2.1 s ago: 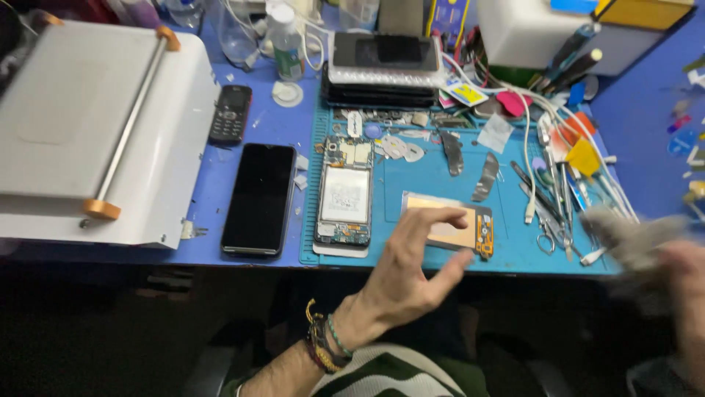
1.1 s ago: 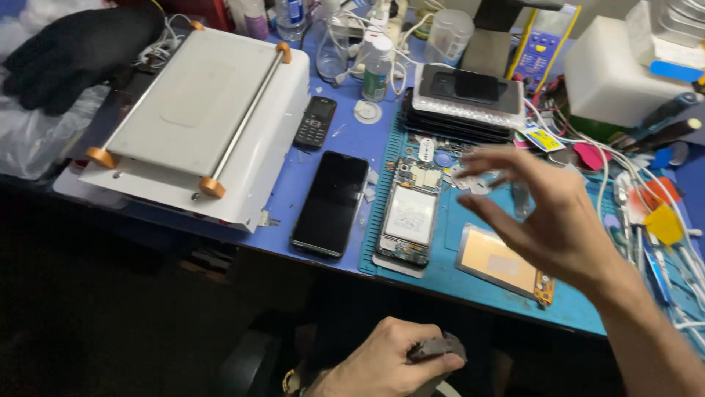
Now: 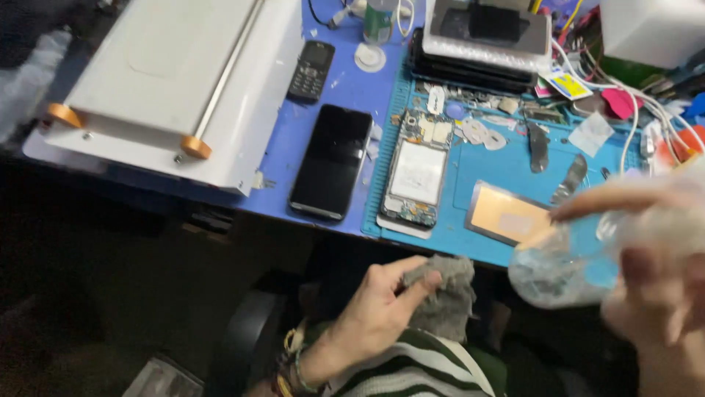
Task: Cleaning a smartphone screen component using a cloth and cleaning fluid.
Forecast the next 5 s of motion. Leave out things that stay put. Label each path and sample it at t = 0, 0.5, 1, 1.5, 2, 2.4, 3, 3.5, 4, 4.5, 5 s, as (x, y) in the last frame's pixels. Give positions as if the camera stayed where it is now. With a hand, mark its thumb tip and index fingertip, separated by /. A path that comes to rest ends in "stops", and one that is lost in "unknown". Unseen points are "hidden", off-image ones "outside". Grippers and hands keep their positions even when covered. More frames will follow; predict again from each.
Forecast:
grey cleaning cloth: (443, 296) (464, 298) (453, 282) (442, 255) (438, 289) (423, 283) (435, 284) (461, 298) (541, 315) (595, 323) (630, 298)
clear spray bottle: (573, 265) (503, 384) (495, 381) (513, 349) outside outside outside outside stops
left hand: (438, 282)/(450, 276) (453, 275)/(460, 299) (433, 258)/(438, 288) (435, 248)/(451, 228) (431, 290)/(448, 273) (421, 305)/(430, 276) (431, 298)/(437, 287) (452, 295)/(462, 287) (574, 298)/(568, 292) (595, 299)/(575, 300) (606, 305)/(618, 286)
right hand: (637, 240)/(587, 206) (529, 370)/(478, 336) (511, 368)/(472, 360) (549, 308)/(484, 312) outside outside outside (465, 153)/(465, 132) (527, 330)/(517, 315) (583, 330)/(581, 310) (611, 307)/(610, 287)

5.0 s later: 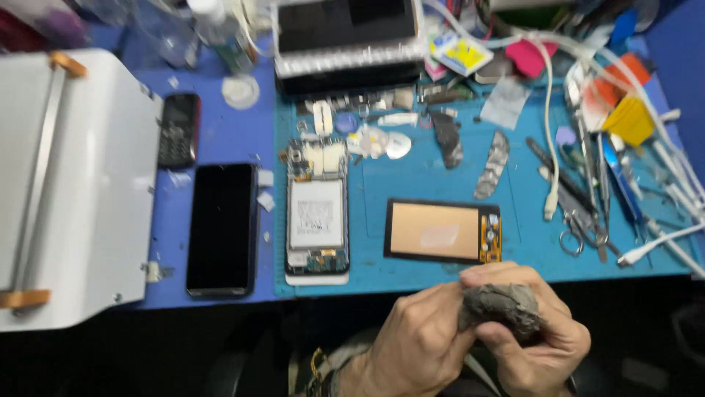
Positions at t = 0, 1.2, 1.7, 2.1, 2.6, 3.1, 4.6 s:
grey cleaning cloth: (499, 311) (490, 238) (490, 241) (454, 235) (489, 233) (423, 229) (416, 247)
left hand: (477, 324)/(485, 299) (450, 273)/(459, 252) (452, 270)/(454, 264) (452, 272)/(451, 261) (453, 271)/(454, 264) (453, 280)/(452, 274) (453, 313)/(461, 294)
right hand: (477, 329)/(479, 301) (508, 255)/(498, 245) (506, 256)/(493, 245) (468, 246)/(458, 230) (509, 248)/(490, 238) (443, 242)/(440, 232) (442, 257)/(433, 246)

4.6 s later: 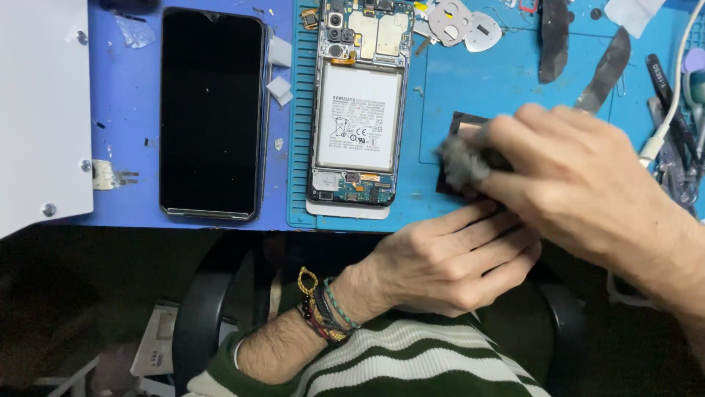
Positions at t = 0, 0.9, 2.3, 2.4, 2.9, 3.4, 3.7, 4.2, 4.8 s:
grey cleaning cloth: (465, 161) (692, 162) (686, 150) (697, 150) (619, 237) (571, 176) (564, 152) (596, 119) (615, 201)
copper-backed phone screen panel: (467, 135) (467, 135) (550, 182) (557, 176) (523, 141) (509, 134) (496, 129) (505, 145) (459, 90)
left hand: (514, 260)/(533, 239) (536, 258)/(542, 243) (542, 216)/(625, 152) (559, 215)/(641, 130) (551, 126)/(665, 103) (553, 122)/(632, 45) (527, 103)/(618, 44) (519, 93)/(611, 46) (454, 47)/outside
right hand: (500, 180)/(490, 163) (693, 200)/(691, 172) (631, 176)/(669, 155) (643, 178)/(675, 160) (628, 192)/(612, 171) (583, 203)/(569, 167) (576, 180)/(567, 140) (593, 173)/(580, 133) (609, 216)/(609, 204)

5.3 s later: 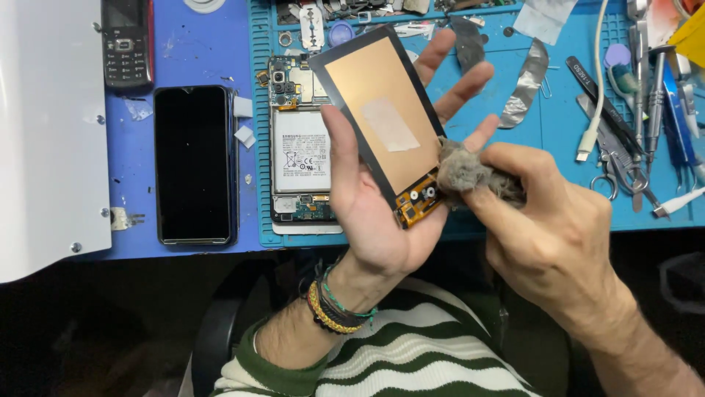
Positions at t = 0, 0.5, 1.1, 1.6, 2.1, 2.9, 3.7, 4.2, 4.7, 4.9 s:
grey cleaning cloth: (468, 173) (494, 179) (460, 187) (438, 184) (439, 194) (431, 205) (418, 139) (418, 143) (418, 153) (410, 158)
copper-backed phone screen panel: (388, 125) (403, 132) (408, 130) (439, 130) (425, 130) (412, 128) (432, 95) (431, 93) (425, 102) (420, 104)
left hand: (318, 113)/(404, 35) (330, 106)/(425, 40) (349, 108)/(451, 49) (377, 116)/(459, 50) (362, 112)/(420, 33) (362, 113)/(387, 23) (391, 129)/(445, 83) (390, 130)/(451, 93) (390, 131)/(443, 92) (386, 138)/(447, 102)
right hand: (491, 201)/(469, 181) (521, 196)/(497, 183) (478, 211)/(463, 198) (467, 212)/(455, 197) (468, 208)/(454, 197) (451, 228)/(434, 214) (428, 176)/(414, 154) (425, 177)/(413, 154) (428, 178)/(413, 150) (432, 185)/(413, 157)

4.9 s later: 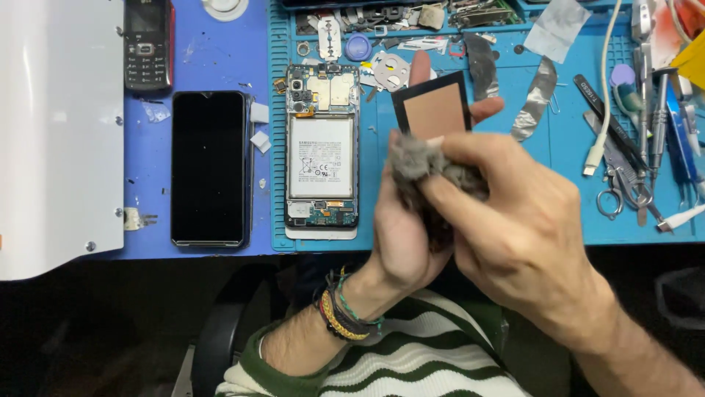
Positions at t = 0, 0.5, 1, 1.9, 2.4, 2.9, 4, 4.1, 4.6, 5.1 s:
grey cleaning cloth: (425, 165) (477, 162) (473, 165) (475, 132) (456, 170) (493, 102) (611, 186) (616, 134) (471, 141) (479, 138)
copper-backed phone screen panel: (434, 115) (462, 172) (464, 176) (467, 216) (449, 183) (462, 226) (452, 183) (461, 193) (473, 206) (477, 199)
left hand: (401, 146)/(460, 114) (433, 149)/(442, 65) (417, 156)/(435, 74) (430, 152)/(453, 77) (399, 145)/(428, 65) (402, 153)/(435, 71) (398, 134)/(448, 70) (415, 138)/(453, 77) (445, 140)/(478, 81) (445, 133)/(481, 69)
right hand: (446, 193)/(428, 165) (490, 211)/(471, 175) (496, 220)/(472, 176) (483, 188)/(461, 147) (465, 206)/(442, 177) (478, 157)/(465, 124) (601, 180)/(602, 168) (585, 153)/(592, 133) (490, 175)/(468, 148) (503, 168)/(480, 147)

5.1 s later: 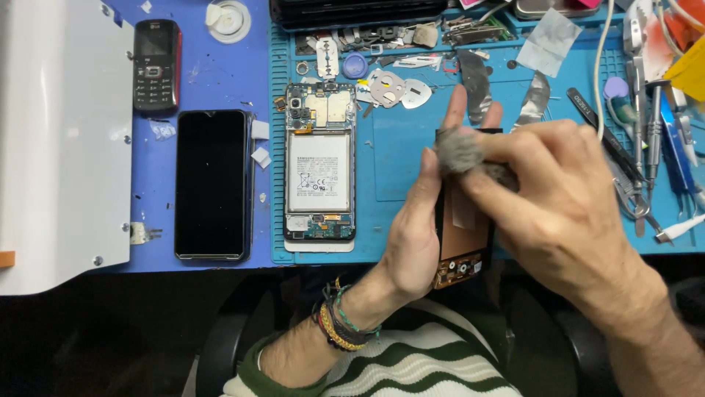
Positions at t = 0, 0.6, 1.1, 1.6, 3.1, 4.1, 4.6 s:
grey cleaning cloth: (465, 152) (454, 163) (609, 136) (464, 155) (437, 196) (586, 181) (456, 232)
copper-backed phone screen panel: (463, 212) (460, 209) (437, 180) (455, 190) (429, 158) (415, 164) (418, 162)
left hand: (428, 150)/(463, 88) (424, 149)/(453, 89) (375, 135)/(430, 77) (407, 148)/(463, 90) (390, 139)/(448, 91) (352, 135)/(389, 64) (368, 136)/(395, 65)
right hand: (489, 181)/(466, 162) (481, 187)/(460, 168) (602, 163)/(578, 135) (484, 185)/(461, 165) (458, 226)/(430, 201) (579, 209)/(569, 173) (472, 257)/(454, 237)

